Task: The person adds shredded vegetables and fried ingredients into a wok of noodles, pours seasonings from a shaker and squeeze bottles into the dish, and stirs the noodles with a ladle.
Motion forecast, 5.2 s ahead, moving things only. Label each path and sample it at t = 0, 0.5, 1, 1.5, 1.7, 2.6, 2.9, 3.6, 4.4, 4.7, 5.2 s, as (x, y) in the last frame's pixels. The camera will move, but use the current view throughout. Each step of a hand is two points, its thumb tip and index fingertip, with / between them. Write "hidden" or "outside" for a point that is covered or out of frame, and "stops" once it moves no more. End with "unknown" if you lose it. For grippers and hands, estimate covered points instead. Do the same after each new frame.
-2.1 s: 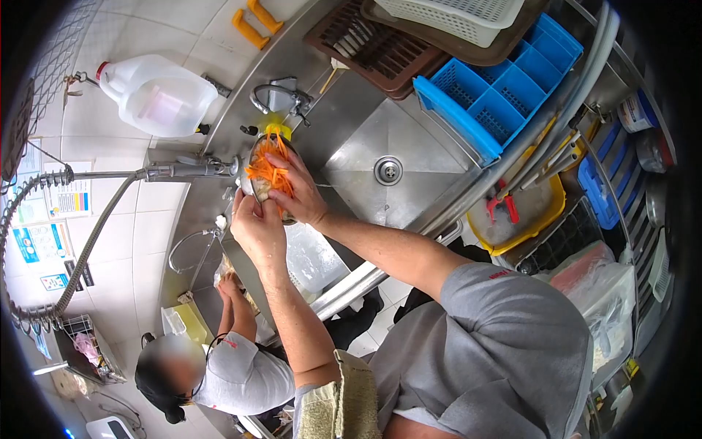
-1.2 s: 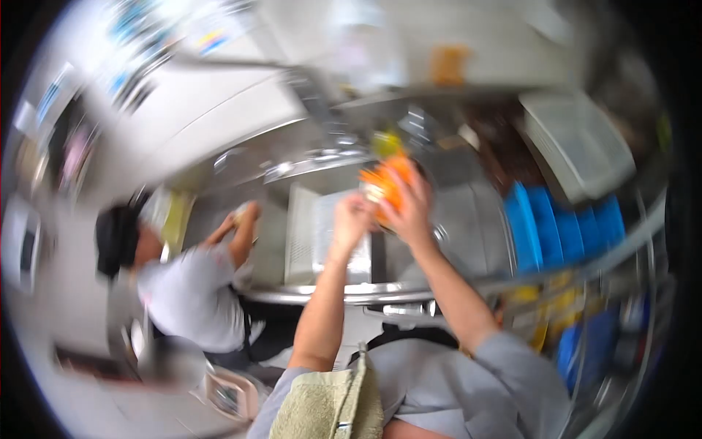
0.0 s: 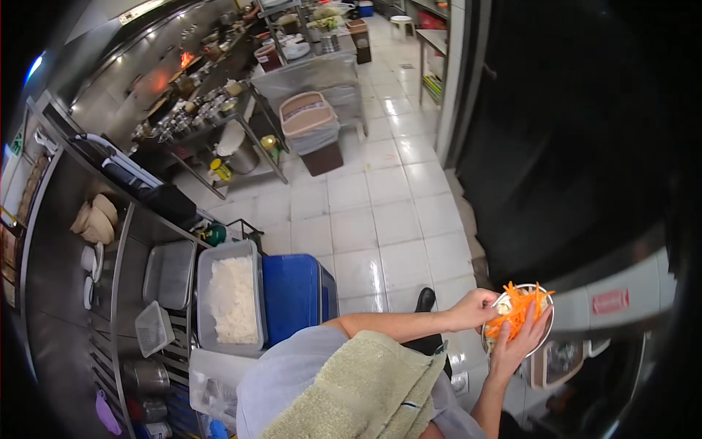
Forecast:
stainless steel bowl: (519, 322) (427, 102) (410, 39) (384, 15) (388, 9) outside outside outside (301, 5) (279, 12) (249, 24)
shredded carrots and cabbage: (519, 312) (421, 100) (406, 38) (381, 12) (385, 5) outside outside outside (300, 5) (279, 12) (248, 25)
left hand: (497, 313)/(495, 317) (412, 114)/(414, 116) (401, 48)/(403, 48) (377, 18)/(377, 18) (380, 12)/(380, 11) (372, 0)/outside outside outside (304, 9)/(304, 9) (282, 15)/(281, 16) (249, 26)/(250, 26)
right hand: (508, 320)/(536, 303) (420, 100)/(424, 87) (410, 32)/(409, 31) (384, 9)/(385, 8) (388, 2)/(388, 0) outside outside outside (299, 1)/(297, 1) (280, 9)/(276, 9) (249, 23)/(245, 23)

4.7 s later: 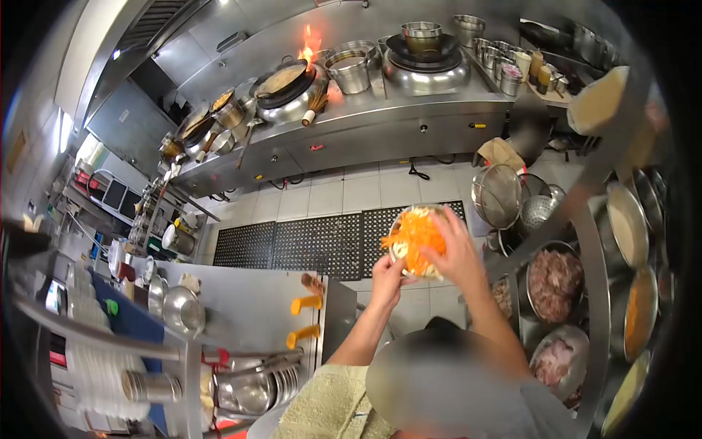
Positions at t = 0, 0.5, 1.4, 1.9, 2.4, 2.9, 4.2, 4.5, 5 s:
stainless steel bowl: (426, 241) (407, 99) (386, 43) (382, 42) (382, 43) (380, 49) (395, 48) stops
shredded carrots and cabbage: (418, 239) (399, 99) (387, 39) (385, 41) (387, 40) (385, 46) (399, 45) stops
left hand: (404, 259)/(407, 255) (392, 111)/(394, 112) (381, 46)/(376, 48) (379, 47)/(375, 48) (380, 45)/(379, 47) (374, 49)/(375, 51) (386, 47)/(387, 48) stops
right hand: (424, 250)/(436, 213) (396, 101)/(399, 84) (384, 42)/(391, 37) (382, 44)/(389, 39) (386, 46)/(391, 43) (387, 52)/(394, 49) (402, 53)/(409, 49) stops

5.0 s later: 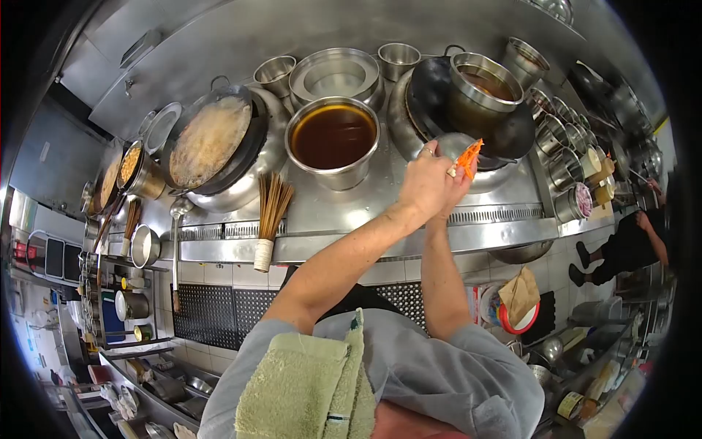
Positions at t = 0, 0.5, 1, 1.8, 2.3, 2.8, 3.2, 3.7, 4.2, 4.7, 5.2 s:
stainless steel bowl: (452, 155) (450, 154) (427, 167) (139, 325) (100, 301) (75, 241) (80, 198) (84, 192) stops
shredded carrots and cabbage: (468, 160) (468, 157) (440, 162) (166, 314) (108, 304) (84, 235) (92, 187) (101, 181) (102, 182) (104, 185) (102, 178)
left hand: (448, 172)/(444, 173) (442, 171)/(442, 168) (401, 176)/(400, 181) (147, 340)/(146, 342) (105, 316)/(105, 313) (74, 251)/(75, 245) (79, 205)/(80, 202) (83, 198)/(84, 197) stops
right hand: (460, 167)/(469, 153) (453, 165)/(456, 149) (418, 169)/(436, 145) (137, 334)/(127, 314) (96, 310)/(91, 298) (76, 251)/(71, 247) (82, 199)/(79, 196) (86, 173)/(84, 170) (86, 178)/(86, 173) (90, 189)/(88, 185) (87, 168)/(84, 164)

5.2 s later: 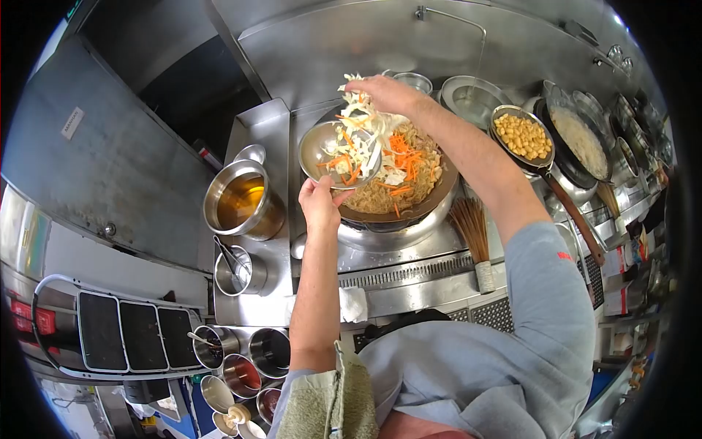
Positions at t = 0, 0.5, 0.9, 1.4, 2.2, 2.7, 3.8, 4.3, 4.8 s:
stainless steel bowl: (340, 155) (336, 164) (344, 163) (345, 169) (341, 175) (298, 218) (443, 298) (597, 390) hidden
shredded carrots and cabbage: (365, 145) (371, 155) (370, 169) (389, 158) stops
left hand: (330, 177)/(329, 175) (325, 189)/(325, 179) (335, 185)/(335, 180) (339, 191)/(338, 188) (331, 199)/(331, 197) (287, 249)/(286, 244) (416, 327)/(422, 317) (584, 390)/(587, 383) (560, 358)/(558, 353)
right hand: (369, 101)/(348, 90) (376, 92)/(360, 87) (339, 157)/(333, 151) (380, 139)/(372, 136) (358, 126)/(355, 124) (394, 148)/(391, 143) (491, 374)/(492, 356) (589, 408)/(587, 408) unknown

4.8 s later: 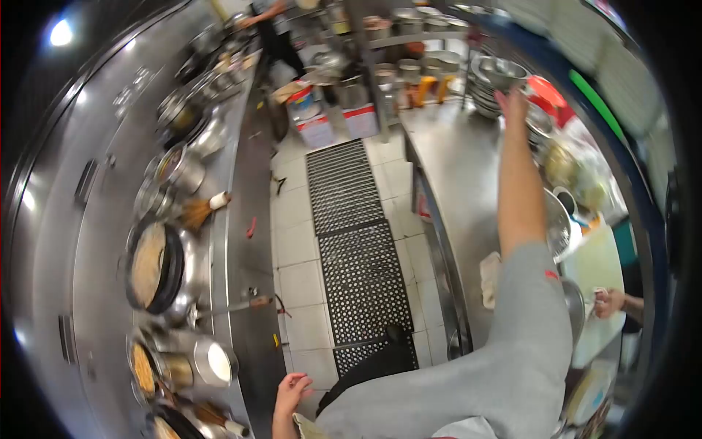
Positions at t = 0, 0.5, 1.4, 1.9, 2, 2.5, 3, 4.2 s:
left hand: (307, 377)/(306, 373) outside outside outside outside outside outside outside
right hand: (510, 86)/(509, 87) (324, 363)/(311, 357) outside outside outside outside outside outside

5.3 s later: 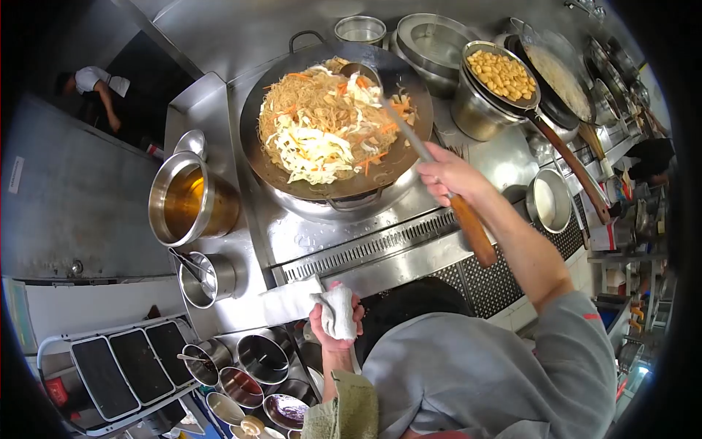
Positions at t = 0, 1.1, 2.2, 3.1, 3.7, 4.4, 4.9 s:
long metal ladle with wooden handle: (421, 151) (369, 133) (450, 134) (443, 136) (417, 183) (434, 196) (444, 116)
white folded cloth: (337, 312) (340, 321) (350, 296) (344, 307) (342, 314) (350, 311) (346, 298)
left hand: (314, 308)/(336, 284) (332, 324)/(342, 295) (342, 294)/(348, 269) (335, 303)/(342, 280) (331, 309)/(340, 287) (343, 308)/(344, 286) (352, 295)/(342, 286)
right hand: (419, 169)/(411, 150) (393, 148)/(359, 122) (477, 176)/(466, 139) (452, 169)/(443, 131) (426, 219)/(412, 189) (467, 237)/(451, 189) (467, 153)/(447, 110)

